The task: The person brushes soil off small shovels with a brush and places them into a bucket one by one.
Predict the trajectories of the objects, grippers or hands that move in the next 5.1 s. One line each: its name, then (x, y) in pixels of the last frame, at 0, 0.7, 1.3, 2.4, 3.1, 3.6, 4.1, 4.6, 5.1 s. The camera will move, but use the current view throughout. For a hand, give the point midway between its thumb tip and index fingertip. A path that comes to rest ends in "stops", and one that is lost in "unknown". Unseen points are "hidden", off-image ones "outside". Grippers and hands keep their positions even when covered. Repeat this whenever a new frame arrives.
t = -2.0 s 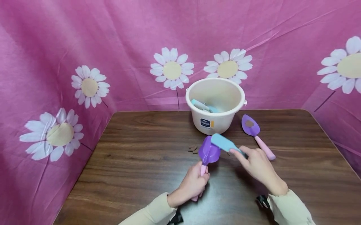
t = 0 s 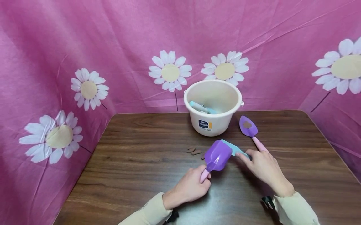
light blue brush: (236, 150) (235, 152) (234, 151) (244, 150) (272, 134) (275, 131) (276, 130) (278, 131) (278, 133)
purple square scoop shovel with pink handle: (211, 166) (205, 118) (212, 101) (209, 111) stops
left hand: (213, 182) (206, 128) (211, 110) (207, 105) (223, 130) (254, 155) (273, 159) (270, 156) (262, 149)
right hand: (248, 160) (249, 161) (248, 162) (256, 159) (288, 149) (289, 145) (288, 145) (291, 147) (292, 149)

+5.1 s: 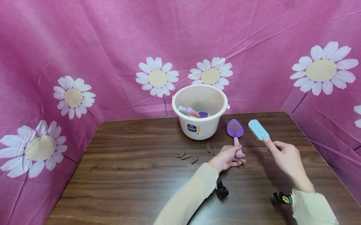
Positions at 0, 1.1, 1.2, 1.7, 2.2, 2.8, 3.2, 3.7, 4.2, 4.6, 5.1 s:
light blue brush: (262, 133) (253, 136) (250, 137) (237, 144) (213, 159) (209, 168) (212, 161) (213, 156) (216, 164) (216, 155) (215, 153)
purple pointed trowel with pink handle: (236, 137) (231, 152) (228, 157) (208, 171) (197, 173) (200, 177) (202, 179) (202, 179) (198, 174) stops
left hand: (249, 149) (242, 176) (240, 182) (218, 199) (210, 198) (213, 203) (213, 207) (213, 205) (207, 201) (206, 200) (206, 197)
right hand: (275, 147) (266, 150) (264, 150) (250, 156) (229, 168) (224, 175) (228, 169) (226, 167) (234, 170) (232, 164) (228, 163)

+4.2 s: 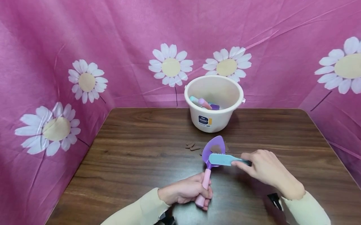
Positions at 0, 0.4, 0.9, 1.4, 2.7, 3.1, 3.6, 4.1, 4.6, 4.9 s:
light blue brush: (227, 160) (228, 151) (227, 148) (224, 159) (224, 158) (225, 155) (233, 146) (222, 161) (230, 154) (236, 148)
purple pointed trowel with pink handle: (209, 168) (210, 168) (209, 166) (207, 165) (208, 167) (209, 170) (211, 176) (209, 173) (210, 178) (210, 180)
left hand: (216, 195) (215, 194) (215, 191) (214, 190) (215, 192) (214, 196) (215, 200) (215, 198) (215, 203) (216, 205)
right hand: (246, 167) (245, 161) (240, 159) (241, 168) (240, 166) (242, 165) (246, 158) (238, 170) (246, 165) (251, 159)

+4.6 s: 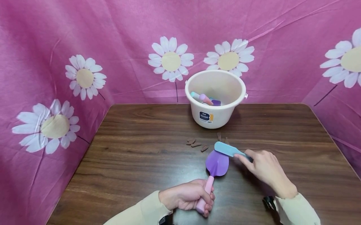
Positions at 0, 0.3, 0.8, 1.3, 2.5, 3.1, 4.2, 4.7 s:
light blue brush: (232, 151) (238, 145) (224, 164) (225, 162) (227, 154) (228, 151) (243, 141) (249, 139)
purple pointed trowel with pink handle: (212, 176) (211, 177) (211, 175) (212, 174) (213, 172) (211, 170) (209, 170) (209, 167)
left hand: (216, 201) (218, 202) (217, 201) (217, 200) (221, 199) (220, 196) (218, 194) (216, 183)
right hand: (248, 162) (253, 156) (242, 173) (242, 171) (244, 164) (245, 163) (259, 154) (265, 153)

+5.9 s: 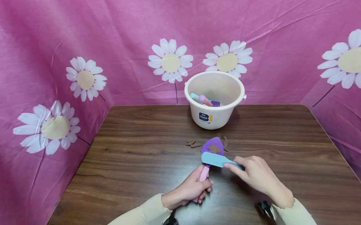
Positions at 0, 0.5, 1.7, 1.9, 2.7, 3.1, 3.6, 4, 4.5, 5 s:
light blue brush: (221, 161) (226, 156) (223, 152) (228, 147) (220, 159) (226, 149) (225, 146) (220, 154) (231, 138) (213, 158)
right hand: (237, 170) (242, 167) (240, 165) (243, 161) (235, 169) (242, 160) (239, 157) (236, 163) (245, 151) (229, 166)

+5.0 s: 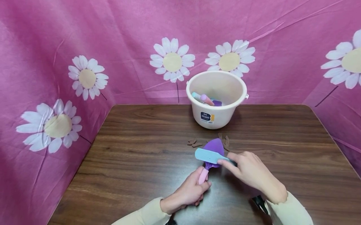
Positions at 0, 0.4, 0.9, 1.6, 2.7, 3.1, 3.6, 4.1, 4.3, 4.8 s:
light blue brush: (215, 158) (219, 154) (229, 142) (219, 156) (223, 159) (232, 144) (218, 153) (219, 150) (226, 143) (218, 156)
purple pointed trowel with pink handle: (207, 167) (207, 169) (208, 169) (208, 168) (204, 162) (207, 167) (207, 167) (206, 166) (206, 167) (203, 161)
left hand: (214, 185) (214, 186) (215, 186) (215, 182) (211, 177) (212, 182) (212, 179) stops
right hand: (231, 166) (235, 164) (245, 154) (235, 165) (241, 168) (247, 157) (234, 163) (236, 161) (240, 155) (234, 164)

